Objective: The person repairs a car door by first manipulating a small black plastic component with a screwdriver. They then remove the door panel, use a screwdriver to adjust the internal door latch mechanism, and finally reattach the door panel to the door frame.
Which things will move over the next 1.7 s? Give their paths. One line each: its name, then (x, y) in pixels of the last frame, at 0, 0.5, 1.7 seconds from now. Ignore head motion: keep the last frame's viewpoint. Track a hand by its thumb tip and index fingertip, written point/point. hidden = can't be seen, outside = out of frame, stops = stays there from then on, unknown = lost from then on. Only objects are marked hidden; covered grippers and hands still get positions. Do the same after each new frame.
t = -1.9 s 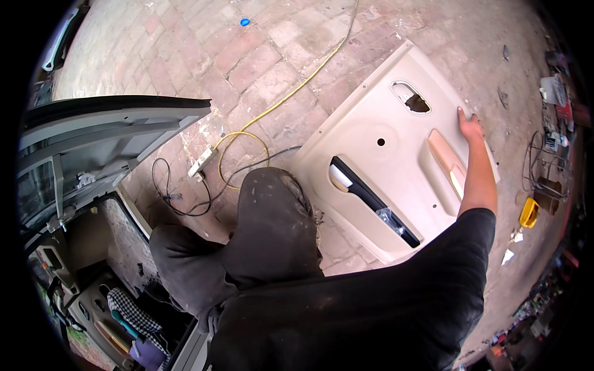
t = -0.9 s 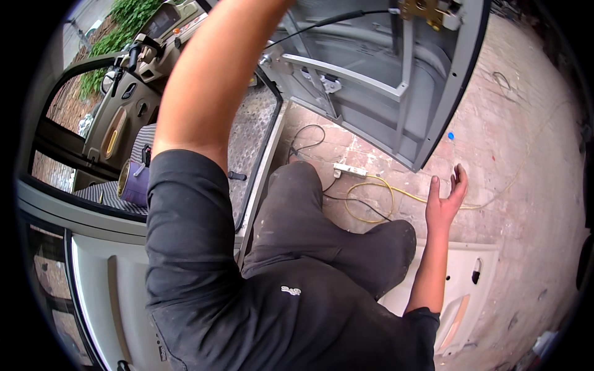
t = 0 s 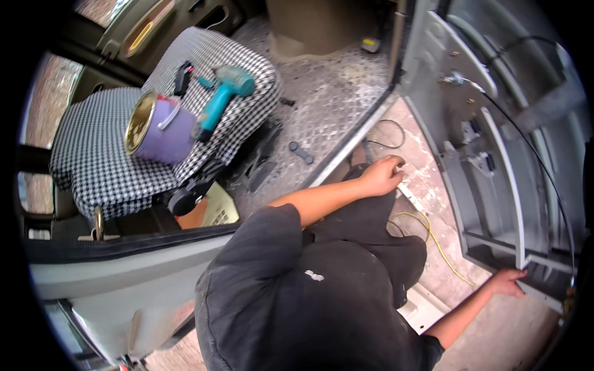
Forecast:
gray metal car door: (506, 158) (492, 161) (503, 142)
left hand: (402, 175)/(402, 164) (342, 148)/(336, 141) (222, 51)/(209, 53)

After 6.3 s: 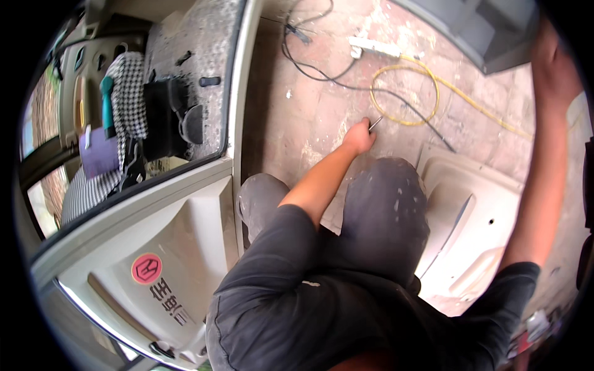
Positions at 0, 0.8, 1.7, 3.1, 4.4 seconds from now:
ratchet wrench with dark red handle: (373, 125) (240, 3) hidden outside outside
left hand: (372, 133)/(367, 128) (247, 1)/outside (96, 105)/(97, 109) (128, 5)/outside outside

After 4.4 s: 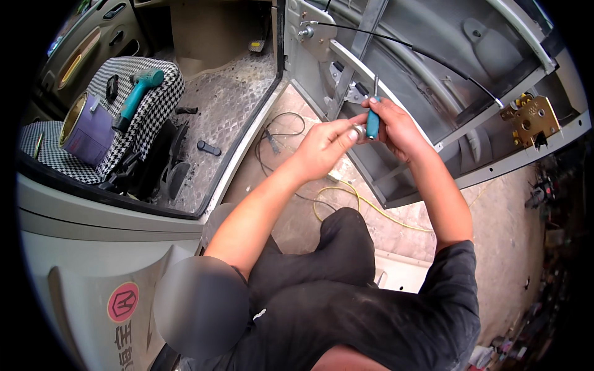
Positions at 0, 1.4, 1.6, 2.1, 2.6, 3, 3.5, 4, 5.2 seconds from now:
teal-handled socket screwdriver: (373, 117) (350, 99) (349, 109) (350, 113) (350, 130) (342, 138) (338, 128) (333, 120) (329, 127)
ratchet wrench with dark red handle: (359, 134) (356, 151) (373, 148) (382, 130) (381, 138) (362, 165) (329, 147) (320, 161) (327, 168)
left hand: (359, 136)/(351, 144) (300, 99)/(308, 96) (293, 95)/(298, 82) (304, 112)/(305, 84) (302, 126)/(309, 113) (320, 131)/(311, 99) (341, 149)/(342, 144) (320, 125)/(331, 141) (317, 128)/(331, 143)
right hand: (372, 99)/(362, 106) (362, 113)/(362, 116) (365, 119)/(368, 118) (368, 121)/(373, 120) (366, 137)/(372, 131) (354, 148)/(346, 151) (346, 117)/(339, 128) (336, 112)/(336, 122) (336, 116)/(337, 128)

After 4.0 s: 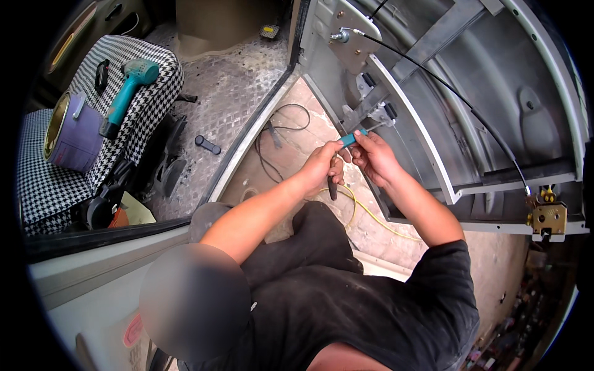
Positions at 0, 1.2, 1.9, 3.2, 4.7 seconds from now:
teal-handled socket screwdriver: (352, 138) (347, 145) (352, 140) (352, 138) (330, 106)
ratchet wrench with dark red handle: (332, 182) (340, 190) (330, 177) hidden (322, 152)
left hand: (338, 143)/(346, 161) (334, 145)/(346, 163) (352, 150)/(348, 157) (354, 150)/(352, 149) (323, 105)/(335, 114)
right hand: (356, 130)/(354, 140) (355, 133)/(353, 145) (372, 130)/(366, 134) (399, 127)/(392, 122) (399, 129)/(392, 124)

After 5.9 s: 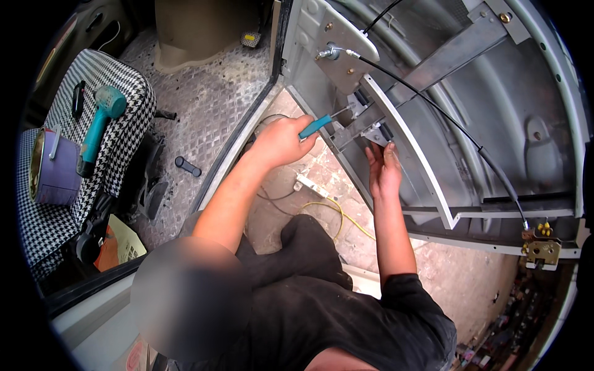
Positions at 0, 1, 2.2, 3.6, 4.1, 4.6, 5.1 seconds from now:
teal-handled socket screwdriver: (318, 124) (316, 122) (293, 95) (303, 100) (274, 89) (276, 86) (276, 83)
ratchet wrench with dark red handle: hidden hidden (279, 160) (284, 161) (269, 149) (270, 145) (270, 141)
left hand: (315, 135)/(311, 125) (313, 133)/(310, 129) (279, 98)/(291, 107) (296, 109)/(307, 111) (261, 88)/(281, 97) (263, 83)/(284, 93) (264, 78)/(285, 88)
right hand: (391, 145)/(385, 138) (392, 145)/(383, 139) (382, 142)/(373, 139) (390, 150)/(381, 147) stops

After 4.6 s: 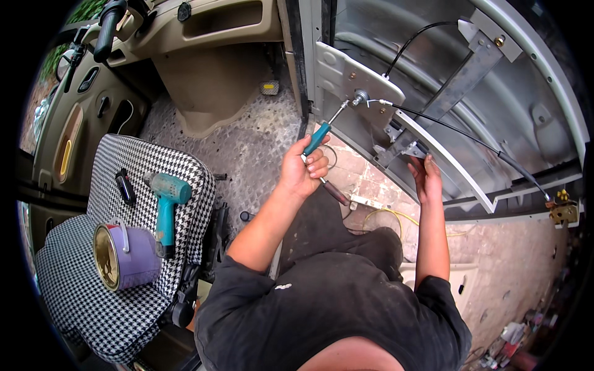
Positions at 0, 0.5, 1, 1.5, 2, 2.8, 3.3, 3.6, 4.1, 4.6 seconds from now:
teal-handled socket screwdriver: (319, 135) (318, 133) (320, 128) (309, 121) (317, 108) (307, 102) (310, 105) (310, 104) (426, 60) (463, 54)
ratchet wrench with dark red handle: (330, 187) (330, 184) (322, 183) (322, 182) (336, 171) (309, 164) (305, 162) (304, 161) (389, 161) (421, 167)
left hand: (307, 136)/(327, 139) (306, 131)/(327, 135) (313, 133)/(321, 136) (298, 127)/(317, 128) (303, 110)/(326, 114) (294, 101)/(317, 107) (314, 114)/(314, 106) (309, 112)/(311, 104) (416, 71)/(417, 58) (454, 59)/(449, 59)
right hand: (429, 156)/(420, 154) (429, 156)/(421, 154) (429, 156)/(420, 153) (428, 155)/(419, 153) (426, 155)/(417, 153) (423, 154)/(416, 152) (423, 154)/(415, 154) (422, 153)/(414, 152) (416, 152)/(408, 150) (412, 149)/(403, 149)

